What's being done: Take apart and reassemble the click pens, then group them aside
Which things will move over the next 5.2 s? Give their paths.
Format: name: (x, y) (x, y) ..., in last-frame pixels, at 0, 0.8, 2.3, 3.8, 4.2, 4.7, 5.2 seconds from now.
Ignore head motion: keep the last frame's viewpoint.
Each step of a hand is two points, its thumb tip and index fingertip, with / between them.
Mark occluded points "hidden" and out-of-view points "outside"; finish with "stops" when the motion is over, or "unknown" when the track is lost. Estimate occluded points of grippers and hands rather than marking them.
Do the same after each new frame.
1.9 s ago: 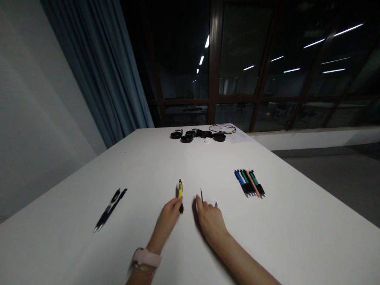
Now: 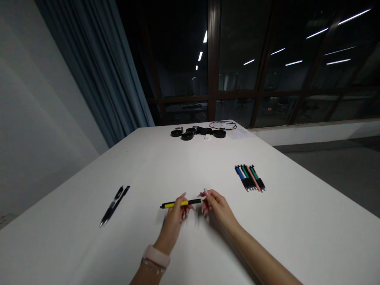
silver pen tip: hidden hidden (204, 195) hidden hidden (200, 203) hidden
right hand: (205, 191)/(201, 197) (201, 196)/(201, 192) (202, 193)/(202, 193) (199, 195)/(203, 217) (200, 195)/(203, 217) (199, 197)/(202, 208) (200, 196)/(203, 215)

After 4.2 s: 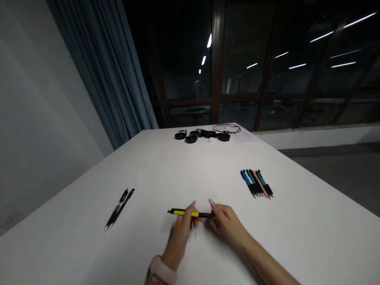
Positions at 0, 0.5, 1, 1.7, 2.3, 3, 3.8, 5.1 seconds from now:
yellow click pen: (191, 214) (186, 211) (189, 212) (187, 212) (189, 212) (273, 181) (268, 184) hidden
dark blue pen: (122, 208) (122, 208) (122, 208) (122, 208) (122, 208) (122, 208) (122, 208) (130, 204)
left hand: (194, 200)/(197, 220) (191, 199)/(195, 217) (193, 199)/(196, 218) (192, 198)/(195, 219) (193, 196)/(191, 219) (192, 198)/(191, 218) (190, 197)/(189, 217) (127, 208)/(120, 211)
right hand: (209, 202)/(211, 225) (208, 203)/(211, 215) (209, 202)/(212, 223) (206, 209)/(211, 223) (206, 220)/(203, 215) (278, 185)/(279, 191) (274, 187)/(278, 191) (252, 181)/(250, 181)

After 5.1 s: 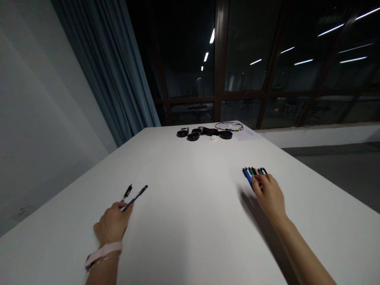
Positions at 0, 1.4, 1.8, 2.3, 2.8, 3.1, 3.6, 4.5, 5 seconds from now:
dark blue pen: (134, 199) (202, 206) (195, 196) (195, 196) (193, 195) (192, 196) (192, 196) (191, 196) (183, 192)
left hand: (132, 202)/(125, 205) (179, 194)/(177, 208) (198, 199)/(200, 203) (201, 198)/(205, 200) (200, 197)/(201, 203) (198, 196)/(197, 204) (199, 196)/(199, 203) (198, 196)/(199, 203) (189, 193)/(190, 197)
right hand: (254, 179)/(252, 178) (195, 219)/(205, 220) (202, 206)/(204, 218) (207, 198)/(209, 219) (202, 210)/(206, 221) (203, 205)/(205, 220) (201, 207)/(202, 197) (204, 202)/(199, 202) (206, 203)/(207, 213)

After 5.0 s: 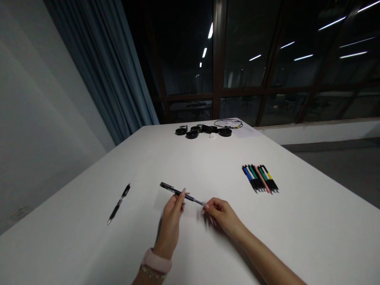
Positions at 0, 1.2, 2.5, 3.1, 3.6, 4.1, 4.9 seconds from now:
dark blue pen: (178, 192) (194, 206) (197, 202) (197, 202) (197, 202) (197, 202) (186, 200)
black and clear pen refill: (199, 203) (206, 195) (208, 203) (203, 205) (203, 205) (203, 205) (198, 203)
left hand: (186, 192)/(187, 196) (195, 204)/(193, 215) (211, 213)/(213, 200) (189, 201)/(189, 204) (181, 201)/(182, 209) (197, 203)/(192, 212) (187, 202)/(186, 211)
right hand: (203, 202)/(205, 213) (214, 201)/(212, 201) (217, 199)/(214, 197) (216, 202)/(214, 200) (225, 190)/(225, 190) (223, 193)/(221, 180) (201, 213)/(192, 202)

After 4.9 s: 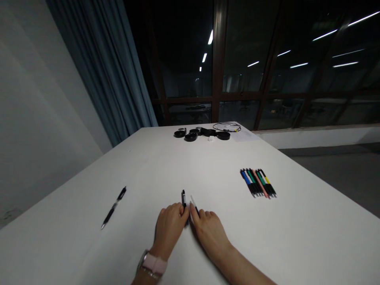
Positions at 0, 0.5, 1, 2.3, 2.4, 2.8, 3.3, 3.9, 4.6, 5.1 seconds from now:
dark blue pen: (185, 205) (162, 194) (164, 195) (181, 204) (179, 203) (179, 203) (179, 203) (179, 203) (180, 203) (182, 204)
black and clear pen refill: (196, 207) (186, 212) (190, 205) (198, 202) (196, 200) (197, 201) (198, 200) (198, 201) (200, 200) (204, 203)
left hand: (185, 206)/(184, 216) (166, 192)/(169, 199) (168, 192)/(171, 198) (183, 198)/(183, 204) (181, 197)/(180, 201) (182, 197)/(181, 202) (182, 197)/(181, 203) (183, 196)/(183, 205) (185, 196)/(186, 205) (187, 198)/(189, 208)
right hand: (198, 219)/(189, 206) (198, 220)/(191, 212) (205, 215)/(195, 206) (205, 213)/(205, 196) (207, 212)/(208, 197) (212, 209)/(206, 202) (208, 202)/(207, 206) (212, 199)/(206, 199) (211, 199)/(210, 203) (209, 199)/(208, 204)

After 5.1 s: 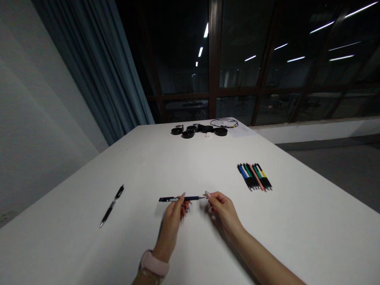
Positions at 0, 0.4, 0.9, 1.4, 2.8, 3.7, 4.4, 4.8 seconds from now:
dark blue pen: (179, 199) (181, 199) (181, 200) (186, 204) (187, 201) stops
silver pen tip: (207, 196) (207, 195) (207, 195) hidden (209, 202) (208, 205) hidden hidden
left hand: (185, 193)/(187, 203) (187, 195)/(189, 207) (187, 195)/(189, 208) (193, 200)/(197, 209) (193, 198)/(194, 210) (192, 198)/(193, 210) (183, 192)/(177, 188) (182, 192)/(174, 183)
right hand: (206, 193)/(206, 199) (207, 191)/(209, 201) (208, 191)/(209, 200) (207, 193)/(211, 207) (204, 201)/(204, 207) (203, 209)/(202, 208) (200, 213)/(202, 213) (202, 212)/(205, 215)

